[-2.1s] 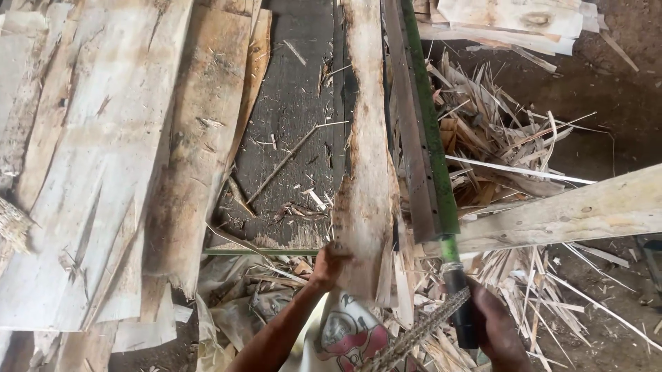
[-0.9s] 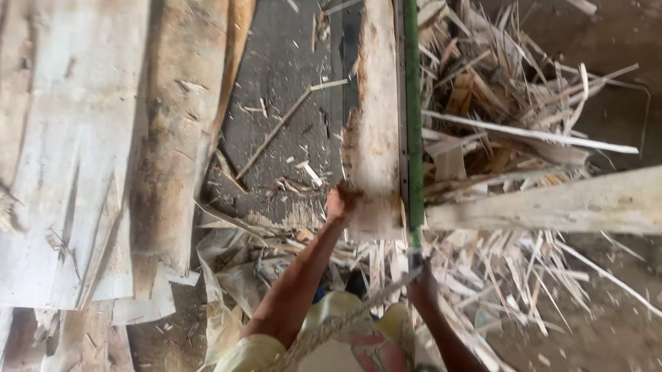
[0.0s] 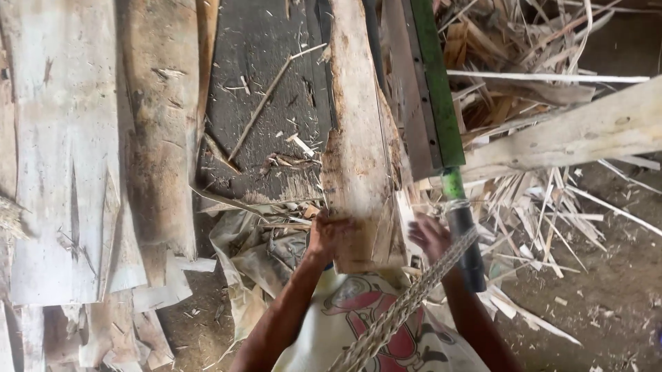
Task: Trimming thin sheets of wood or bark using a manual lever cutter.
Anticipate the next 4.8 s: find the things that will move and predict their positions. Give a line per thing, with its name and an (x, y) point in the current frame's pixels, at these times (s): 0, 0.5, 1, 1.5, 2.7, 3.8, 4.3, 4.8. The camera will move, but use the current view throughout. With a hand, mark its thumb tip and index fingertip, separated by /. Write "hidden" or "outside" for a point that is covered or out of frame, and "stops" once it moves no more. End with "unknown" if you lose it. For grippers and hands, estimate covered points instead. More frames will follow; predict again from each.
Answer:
long narrow wood veneer strip: (359, 124) (349, 137) (355, 126) (356, 125) (317, 120) (335, 110) (345, 105) (354, 106)
left hand: (342, 217)/(341, 212) (328, 233)/(330, 228) (318, 245)/(330, 243) (318, 230)/(321, 221) (316, 230)/(318, 202) (336, 165)/(337, 162) (344, 175)/(329, 151) (350, 248)/(345, 217)
right hand: (423, 222)/(417, 214) (435, 187)/(433, 189) (413, 204)/(412, 205) (423, 262)/(428, 256) (362, 265)/(364, 244) (389, 259)/(396, 236) (400, 258)/(408, 235) (403, 246)/(415, 226)

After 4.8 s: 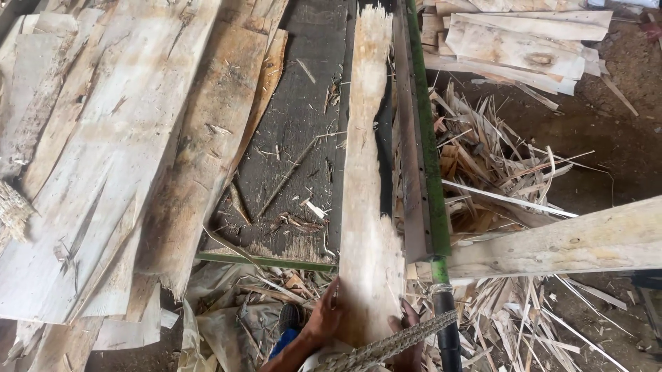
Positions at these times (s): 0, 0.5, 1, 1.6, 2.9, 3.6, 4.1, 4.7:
green lever cutter blade with black handle: (428, 160) (414, 164) (397, 165) (380, 161) (398, 166) (403, 171) (416, 180) (419, 193)
long narrow wood veneer strip: (363, 181) (364, 178) (367, 177) (365, 174) (376, 154) (373, 159) (345, 175) (329, 186)
left hand: (338, 313)/(337, 280) (347, 293)/(339, 261) (349, 295)/(342, 262) (356, 302)/(347, 273) (367, 236)/(355, 212) (368, 237)/(351, 211) (320, 273)/(327, 262) (298, 277)/(303, 272)
right hand: (391, 319)/(404, 301) (444, 317)/(432, 302) (430, 333)/(439, 292) (431, 322)/(435, 287) (412, 312)/(429, 282) (408, 312)/(415, 295) (430, 317)/(425, 295) (314, 275)/(320, 252)

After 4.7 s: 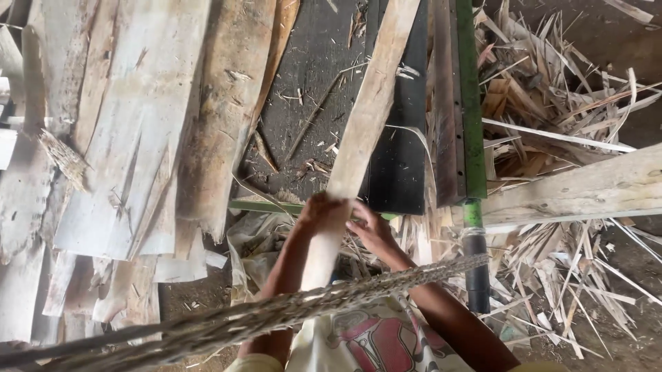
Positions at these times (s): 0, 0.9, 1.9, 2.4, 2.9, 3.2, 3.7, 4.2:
green lever cutter blade with black handle: (467, 109) (467, 109) (467, 109) (467, 109) (467, 109) (475, 118) (474, 112) (453, 125)
long narrow wood veneer strip: (362, 134) (345, 184) (358, 199) (356, 195) (269, 192) (269, 186) (233, 127) (253, 124)
left hand: (333, 224)/(338, 220) (326, 259)/(325, 249) (335, 253)/(331, 243) (308, 244)/(302, 234) (273, 219)/(279, 219) (276, 192)/(282, 196) (210, 137)/(183, 130) (229, 137)/(201, 129)
right hand: (348, 222)/(354, 200) (358, 215)/(359, 211) (338, 288)/(339, 285) (409, 257)/(414, 249) (423, 252)/(417, 247) (518, 280)/(489, 251) (473, 271)/(481, 242) (439, 270)/(452, 254)

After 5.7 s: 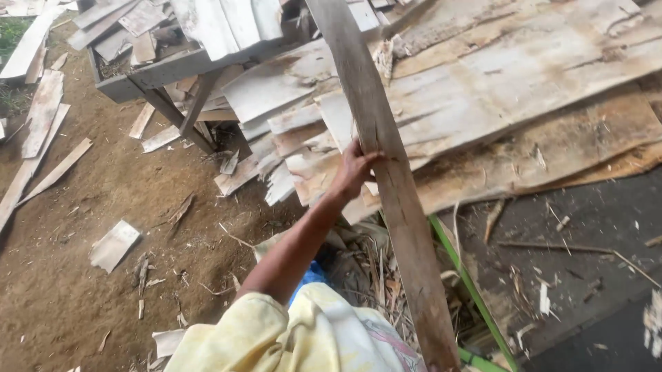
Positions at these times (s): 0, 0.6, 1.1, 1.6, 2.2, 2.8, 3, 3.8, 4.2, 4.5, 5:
long narrow wood veneer strip: (385, 155) outside stops
wide split veneer sheet with brown stripes: (517, 88) (517, 88) (517, 88) (517, 88) (468, 120) (483, 119) (492, 125) (518, 134) (525, 126) (515, 127) (543, 147)
left hand: (381, 151)/(376, 137) (318, 167)/(314, 149) (330, 184)/(327, 169) (344, 156)/(337, 151) (340, 153)/(333, 145) (349, 130)/(343, 139) (362, 141)/(368, 148) (381, 228)/(385, 227) (386, 201)/(394, 203) (382, 173)/(382, 175) (344, 127)/(344, 134)
right hand: (441, 357)/(449, 356) (339, 193)/(345, 186) (410, 140)/(421, 122) (442, 108)/(461, 96) (485, 171)/(495, 164) (455, 201)/(479, 190) (455, 210)/(480, 201) (379, 188)/(411, 174) (431, 181)/(444, 174) (457, 198)/(454, 204) (512, 368)/(509, 371)

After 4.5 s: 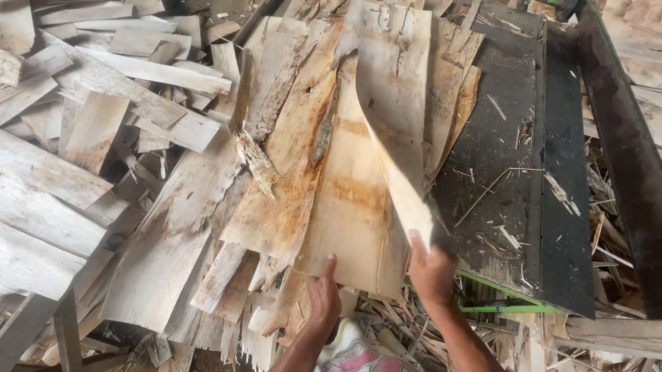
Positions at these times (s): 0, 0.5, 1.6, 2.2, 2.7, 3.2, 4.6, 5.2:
wide split veneer sheet with brown stripes: (378, 134) (407, 132) (440, 152) (443, 154) (462, 153) (519, 190) (559, 203) outside
left hand: (334, 256)/(330, 254) (259, 245)/(263, 249) (263, 251)/(267, 250) (271, 258)/(275, 257) (299, 266)/(305, 264) (343, 287)/(347, 282) (364, 301)/(362, 304) (382, 348)/(389, 342)
right hand: (416, 232)/(416, 236) (548, 303)/(544, 302) (467, 324)/(471, 323) (466, 316)/(469, 314) (471, 309)/(469, 309) (514, 315)/(508, 310) (542, 321)/(532, 327) outside

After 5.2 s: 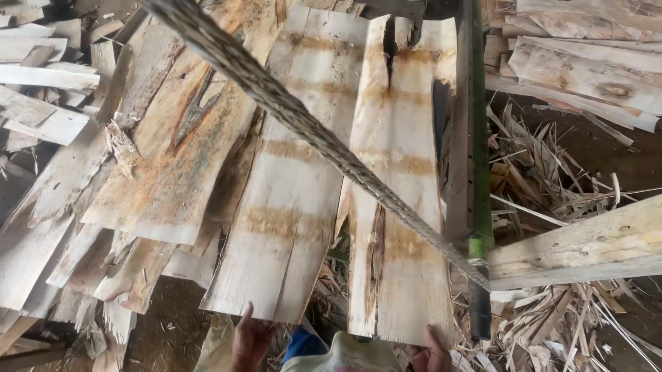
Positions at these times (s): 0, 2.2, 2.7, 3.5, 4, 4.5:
wide split veneer sheet with brown stripes: (346, 160) (331, 172) (328, 182) (333, 184) (343, 192) (343, 181)
left hand: (255, 301)/(271, 298) (225, 272)/(197, 264) (345, 290)/(335, 289) (349, 283)/(353, 280) (374, 299)/(375, 293) (371, 284)/(360, 283)

